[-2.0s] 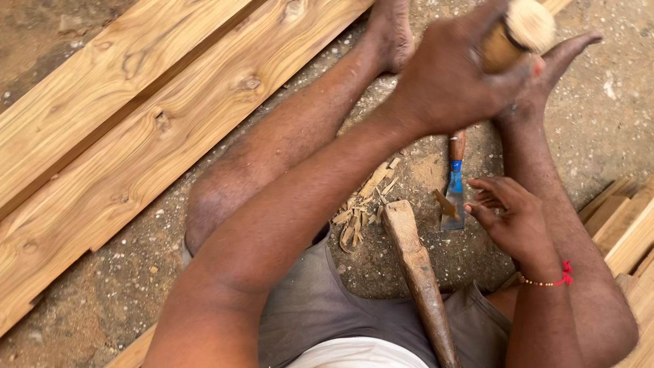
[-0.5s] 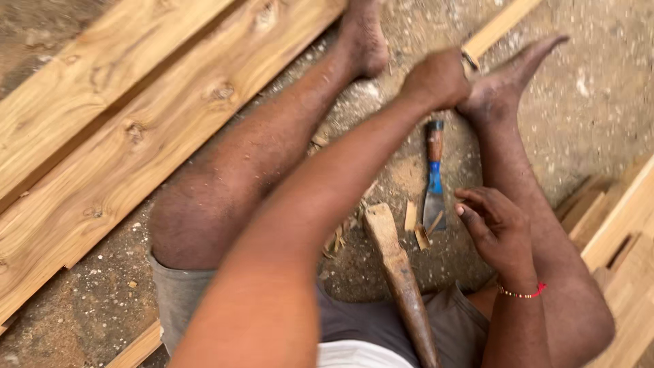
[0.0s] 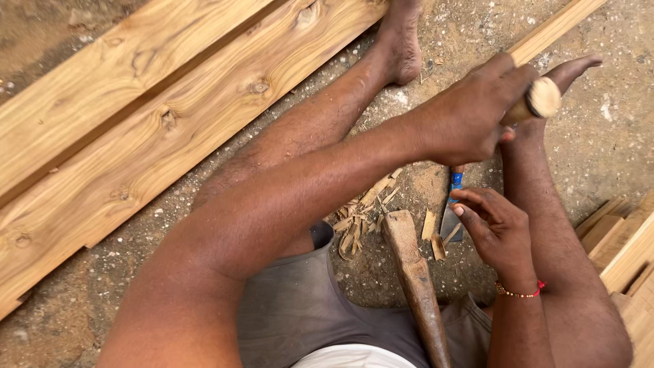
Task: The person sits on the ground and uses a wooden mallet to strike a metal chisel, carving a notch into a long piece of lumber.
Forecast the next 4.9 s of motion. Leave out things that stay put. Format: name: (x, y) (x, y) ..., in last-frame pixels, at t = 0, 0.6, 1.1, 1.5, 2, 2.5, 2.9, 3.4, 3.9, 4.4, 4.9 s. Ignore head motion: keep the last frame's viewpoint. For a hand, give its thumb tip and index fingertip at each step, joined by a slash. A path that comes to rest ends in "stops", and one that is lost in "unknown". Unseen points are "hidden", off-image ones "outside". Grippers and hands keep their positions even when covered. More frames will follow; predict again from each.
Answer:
narrow chisel with pale wooden handle: (526, 104) (508, 85) (506, 117) (508, 104) (511, 90) (505, 106) (498, 108) (490, 110) hidden hidden hidden
left hand: (525, 136)/(545, 66) (545, 121)/(541, 80) (504, 135)/(516, 111) (520, 104)/(526, 93) (500, 114)/(498, 94) (496, 124)/(497, 114) (470, 127)/(485, 112) (500, 132)/(507, 94) (506, 125)/(517, 109) (491, 116)/(501, 106) (469, 132)/(468, 116)
right hand: (456, 207)/(456, 192) (455, 215)/(455, 201) (529, 87)/(516, 73) (512, 53)/(562, 58) (534, 44)/(574, 14) (496, 57)/(473, 78) (459, 72)/(441, 89) (486, 54)/(460, 79) (496, 64)/(475, 79) (463, 70)/(445, 77) (444, 71)/(430, 89)

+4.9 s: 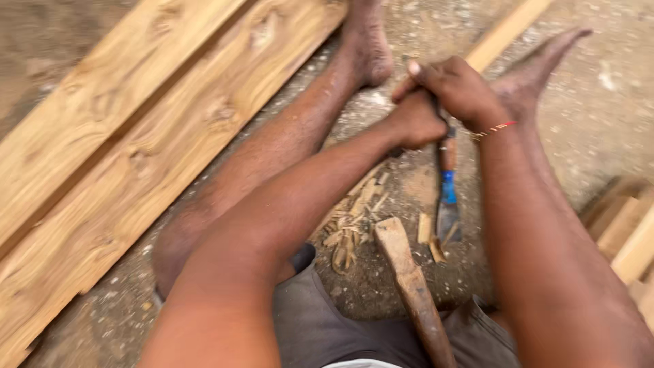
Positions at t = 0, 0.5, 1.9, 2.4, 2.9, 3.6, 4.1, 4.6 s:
narrow chisel with pale wooden handle: hidden (445, 97) hidden (464, 105) (473, 97) (448, 113) (426, 116) (450, 135)
left hand: (454, 126)/(452, 107) (466, 125)/(435, 119) (441, 128)/(446, 112) (448, 135)/(451, 115) (448, 132)/(453, 109) (443, 141)/(445, 117) (437, 140)/(429, 118) (501, 166)/(483, 121)
right hand: (414, 68)/(404, 86) (511, 42)/(479, 61) (461, 54)/(459, 45) (463, 52)/(438, 63) (463, 49)/(437, 56) (440, 60)/(422, 79) (414, 60)/(398, 81) (442, 255)/(441, 224)

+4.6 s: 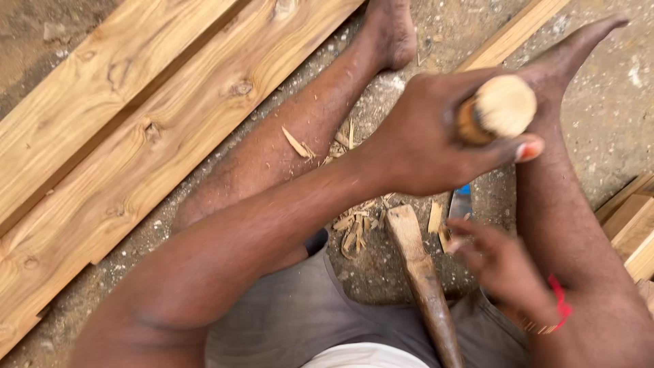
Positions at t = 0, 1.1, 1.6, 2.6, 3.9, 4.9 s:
narrow chisel with pale wooden handle: (483, 116) (388, 174) (404, 147) (320, 221) (491, 124) (507, 83)
wooden mallet: (423, 276) outside outside (501, 233) (474, 251) (615, 190)
left hand: (538, 149)/(519, 102) (425, 201)/(406, 186) (419, 191)/(413, 164) (355, 222)/(351, 234) (500, 154)/(499, 131) (492, 110)/(487, 104)
right hand: (454, 244)/(454, 214) (621, 301)/(625, 220) (550, 175)/(648, 81) (469, 268)/(486, 226) (455, 286)/(466, 257) (579, 201)/(589, 189)

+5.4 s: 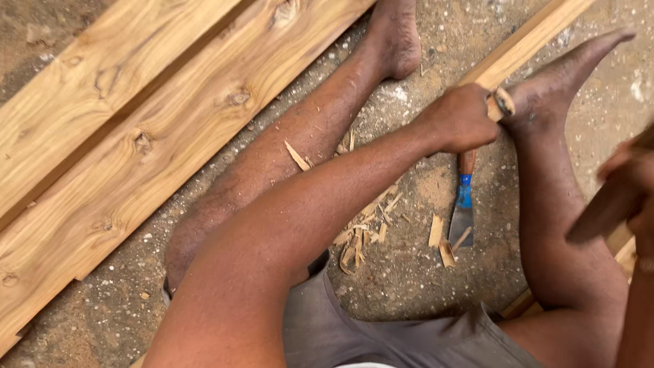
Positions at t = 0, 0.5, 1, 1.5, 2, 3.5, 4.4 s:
narrow chisel with pale wooden handle: (497, 105) (480, 110) (450, 151) (369, 181) (448, 153) (493, 133) (497, 190)
wooden mallet: (625, 189) (612, 171) (561, 180) outside (553, 267) (460, 271) (462, 365)
left hand: (479, 133)/(473, 127) (469, 135)/(462, 129) (476, 179)/(466, 166) (410, 211)/(387, 201) (507, 170)/(464, 184) (507, 167)/(508, 140) (499, 269)/(495, 177)
right hand: (562, 181)/(592, 146) (547, 190)/(592, 128) (515, 218)/(549, 165) (573, 224)/(652, 145) (494, 273)/(526, 223) (444, 305)/(453, 271) (466, 220)/(463, 217)

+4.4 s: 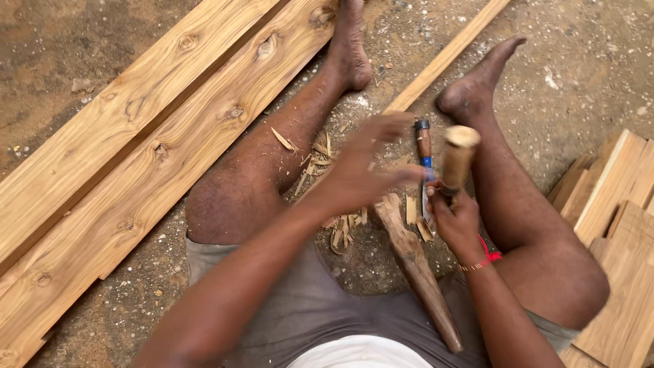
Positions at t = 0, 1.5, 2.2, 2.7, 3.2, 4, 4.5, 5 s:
narrow chisel with pale wooden handle: (455, 172) (402, 186) stops
wooden mallet: (416, 266) (370, 176) (416, 195) (395, 254) (399, 259) stops
wide chisel with blue neck and brown handle: (425, 164) (425, 164) (425, 164) (425, 164) (425, 164) (425, 164) (423, 171) (447, 147)
long narrow lumber with carved slot: (393, 110) (313, 151) (316, 156) (353, 166) (345, 176) (334, 166) (340, 174) (347, 175)
left hand: (424, 181)/(413, 123) (272, 47)/(251, 34) (281, 36)/(262, 18) (279, 50)/(263, 26) (187, 341)/(184, 315) (172, 328)/(160, 300) (333, 72)/(325, 50) (200, 224)/(192, 219)
right hand: (433, 199)/(431, 198) (374, 226)/(392, 189) (398, 230)/(417, 205) (394, 282)/(409, 243) (408, 169)/(404, 133) (392, 132)/(381, 119) (418, 185)/(433, 173) (426, 159)/(441, 165)

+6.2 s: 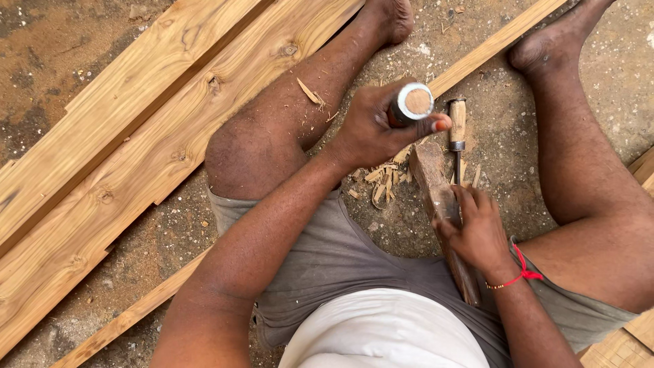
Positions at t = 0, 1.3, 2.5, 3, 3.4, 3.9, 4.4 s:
wooden mallet: (446, 217) outside outside (529, 138) (498, 181) (520, 172) hidden
wide chisel with blue neck and brown handle: (411, 105) (386, 118) (395, 121) (410, 129) (437, 95) (413, 107) (404, 117)
left hand: (440, 131)/(424, 120) (426, 119)/(410, 117) (426, 124)/(417, 115) (430, 113)/(419, 108) (448, 112)/(430, 112) (437, 123)/(425, 115) (430, 120)/(421, 111)
right hand: (439, 223)/(456, 186) outside/(612, 7) (569, 173)/(605, 138) (506, 203)/(541, 158) (475, 240)/(492, 217) (485, 225)/(507, 199) outside

